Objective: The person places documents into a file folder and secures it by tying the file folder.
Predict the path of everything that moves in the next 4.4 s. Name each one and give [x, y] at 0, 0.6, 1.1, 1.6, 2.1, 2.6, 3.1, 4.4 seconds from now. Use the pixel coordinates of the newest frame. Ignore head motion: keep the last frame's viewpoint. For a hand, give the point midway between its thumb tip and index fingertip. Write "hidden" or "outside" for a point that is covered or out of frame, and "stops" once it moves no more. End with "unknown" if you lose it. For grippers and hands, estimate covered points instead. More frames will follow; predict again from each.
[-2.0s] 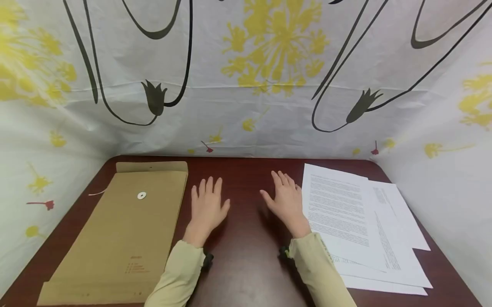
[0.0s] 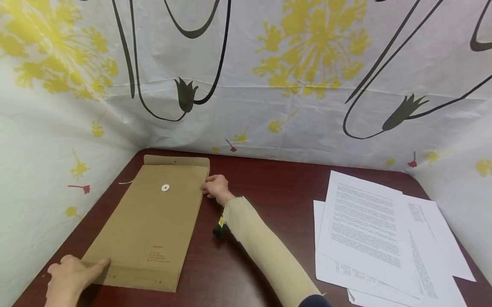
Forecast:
brown string-tie file envelope: [151, 219] [155, 221] [170, 221] [195, 221] [217, 223] [226, 224] stops
right hand: [207, 183] [211, 190] [230, 195] [255, 206] [273, 230] [277, 248] [294, 242] [274, 282]

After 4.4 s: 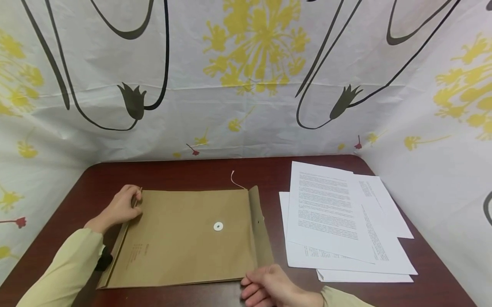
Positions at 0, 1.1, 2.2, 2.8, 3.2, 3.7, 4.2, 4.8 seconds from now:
brown string-tie file envelope: [190, 235] [190, 232] [190, 231] [188, 226] [188, 224] [187, 225] [187, 227] [187, 231]
left hand: [142, 205] [219, 224] [253, 248] [237, 233] [229, 230] [227, 231] [239, 234] [252, 240]
right hand: [247, 280] [269, 233] [261, 218] [261, 216] [260, 215] [259, 215] [259, 217] [312, 209]

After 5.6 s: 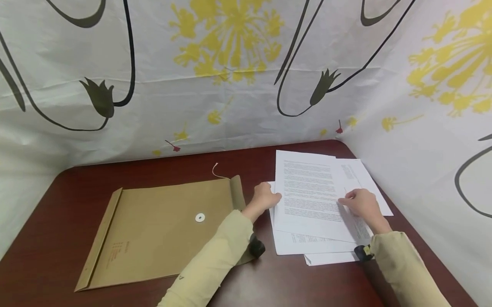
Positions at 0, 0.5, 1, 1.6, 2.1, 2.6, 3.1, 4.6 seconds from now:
white printed document: [310, 194] [310, 194] [309, 194] [306, 191] [300, 190] [289, 192] [278, 192] [273, 212]
left hand: [278, 192] [280, 195] [278, 196] [276, 191] [266, 188] [254, 193] [244, 195] [238, 196]
right hand: [349, 202] [351, 201] [346, 197] [343, 193] [339, 188] [327, 188] [318, 188] [317, 194]

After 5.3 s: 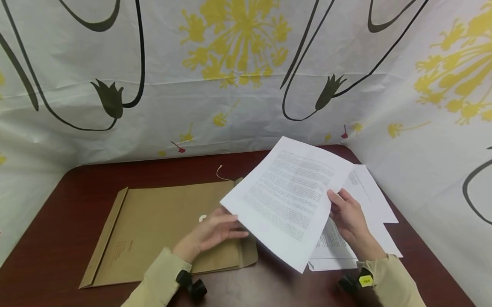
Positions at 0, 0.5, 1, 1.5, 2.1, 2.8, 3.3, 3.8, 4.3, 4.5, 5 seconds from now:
white printed document: [291, 198] [290, 195] [282, 201] [277, 209] [277, 211] [292, 206] [301, 207] [295, 208] [284, 211] [275, 214] [262, 217]
left hand: [248, 211] [248, 211] [236, 205] [230, 205] [227, 199] [234, 203] [235, 229] [236, 239] [233, 234] stops
right hand: [333, 188] [334, 195] [325, 215] [341, 204] [343, 213] [357, 220] [369, 216] [362, 214] [351, 217] [341, 220] [326, 225]

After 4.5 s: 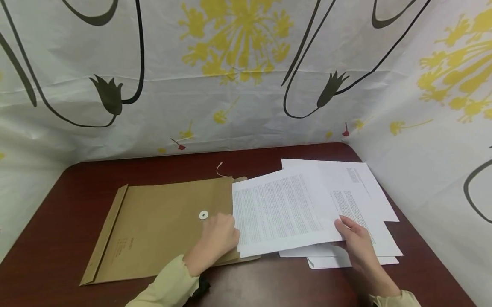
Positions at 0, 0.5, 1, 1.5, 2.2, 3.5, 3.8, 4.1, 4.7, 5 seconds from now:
white printed document: [275, 212] [262, 215] [247, 217] [241, 220] [235, 220] [243, 215] [243, 215] [244, 213] [241, 212] [237, 213]
right hand: [342, 218] [327, 223] [307, 225] [299, 230] [285, 232] [261, 233] [259, 234] [255, 236] [247, 237] [241, 235]

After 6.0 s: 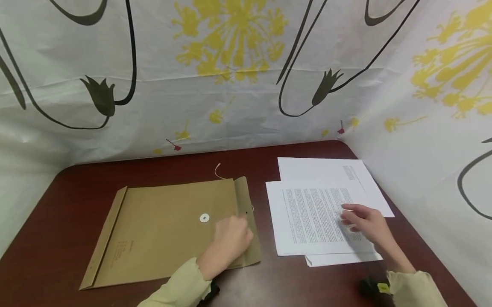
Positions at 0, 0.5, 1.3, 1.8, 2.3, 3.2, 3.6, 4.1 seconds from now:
white printed document: [327, 216] [327, 216] [327, 215] [331, 215] [329, 199] [290, 199] [277, 202] [258, 206]
left hand: [247, 233] [285, 245] [288, 246] [280, 233] [265, 200] [257, 204] [243, 204] [225, 204]
right hand: [346, 210] [373, 219] [380, 216] [387, 214] [376, 212] [335, 226] [312, 242] [296, 247]

